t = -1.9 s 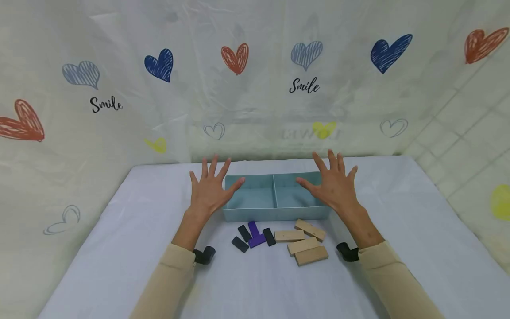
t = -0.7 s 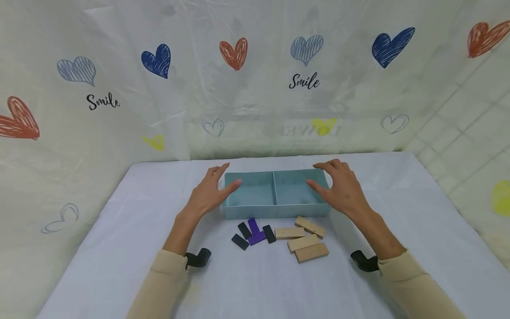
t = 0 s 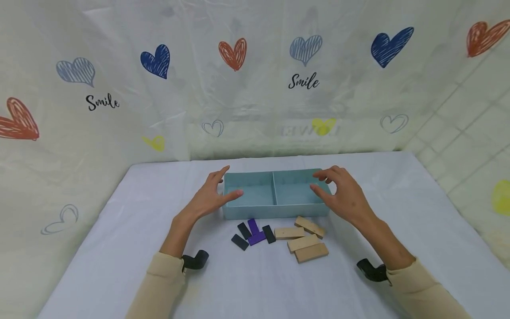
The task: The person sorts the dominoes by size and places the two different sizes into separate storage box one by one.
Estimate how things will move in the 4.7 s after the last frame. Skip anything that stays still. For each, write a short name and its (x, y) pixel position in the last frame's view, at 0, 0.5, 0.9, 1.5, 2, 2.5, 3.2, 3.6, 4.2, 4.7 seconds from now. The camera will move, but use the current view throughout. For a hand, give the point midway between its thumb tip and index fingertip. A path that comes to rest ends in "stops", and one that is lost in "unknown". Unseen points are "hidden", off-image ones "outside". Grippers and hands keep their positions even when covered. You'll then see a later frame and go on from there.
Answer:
right hand: (320, 184) (321, 189) (323, 195) (326, 201) (326, 212) (324, 220) (323, 229) stops

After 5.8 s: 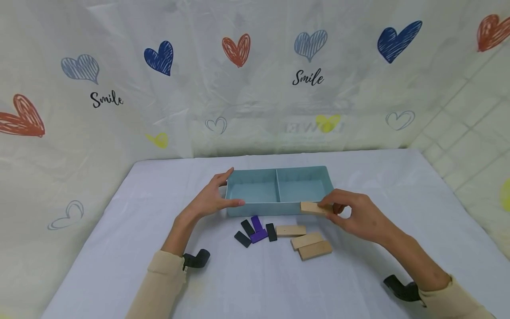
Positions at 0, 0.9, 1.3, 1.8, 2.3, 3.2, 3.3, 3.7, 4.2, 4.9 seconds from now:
light wooden domino: (316, 209) (314, 191) (315, 187) (313, 183) (315, 180) (314, 177) (313, 176) (312, 185) stops
right hand: (331, 214) (328, 197) (328, 192) (327, 188) (326, 184) (328, 179) (327, 179) (326, 176) (329, 180) (324, 193)

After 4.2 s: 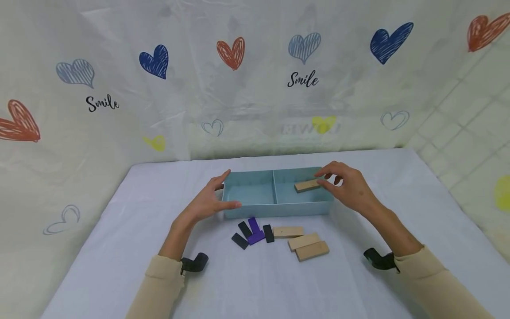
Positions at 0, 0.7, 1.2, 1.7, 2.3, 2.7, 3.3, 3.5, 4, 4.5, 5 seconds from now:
light wooden domino: (312, 250) (312, 250) (312, 250) (312, 250) (312, 250) (312, 250) (312, 251) (312, 251) (313, 251) (314, 244) (310, 219)
right hand: (325, 180) (320, 194) (317, 209) (317, 225) (321, 238) (325, 245) (326, 250) (326, 251) (327, 252) (329, 245) (325, 223)

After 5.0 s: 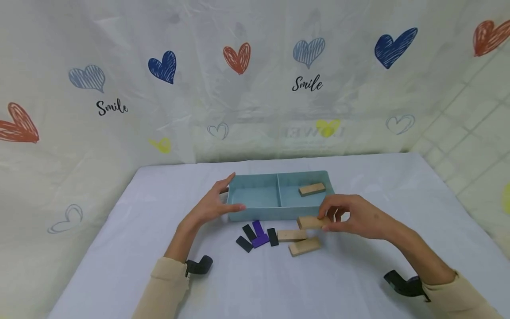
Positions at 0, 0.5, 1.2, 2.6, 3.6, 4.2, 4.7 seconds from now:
light wooden domino: (314, 222) (318, 194) (317, 188) (312, 190) (311, 202) stops
right hand: (329, 226) (330, 201) (331, 192) (328, 191) (327, 191) (324, 198) (319, 210)

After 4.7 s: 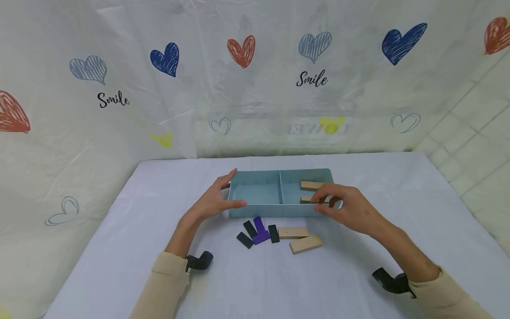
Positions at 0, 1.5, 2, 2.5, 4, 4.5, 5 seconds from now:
light wooden domino: (306, 244) (306, 244) (306, 244) (305, 244) (304, 217) (308, 209) (311, 198)
right hand: (322, 208) (318, 246) (321, 249) (321, 249) (319, 223) (321, 215) (324, 206)

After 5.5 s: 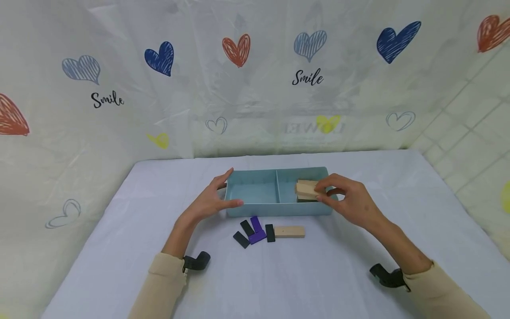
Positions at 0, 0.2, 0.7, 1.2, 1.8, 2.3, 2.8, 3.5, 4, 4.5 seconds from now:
right hand: (324, 197) (324, 195) (326, 189) (328, 186) (326, 182) (323, 184) (318, 194) (312, 203) (308, 211) (305, 215)

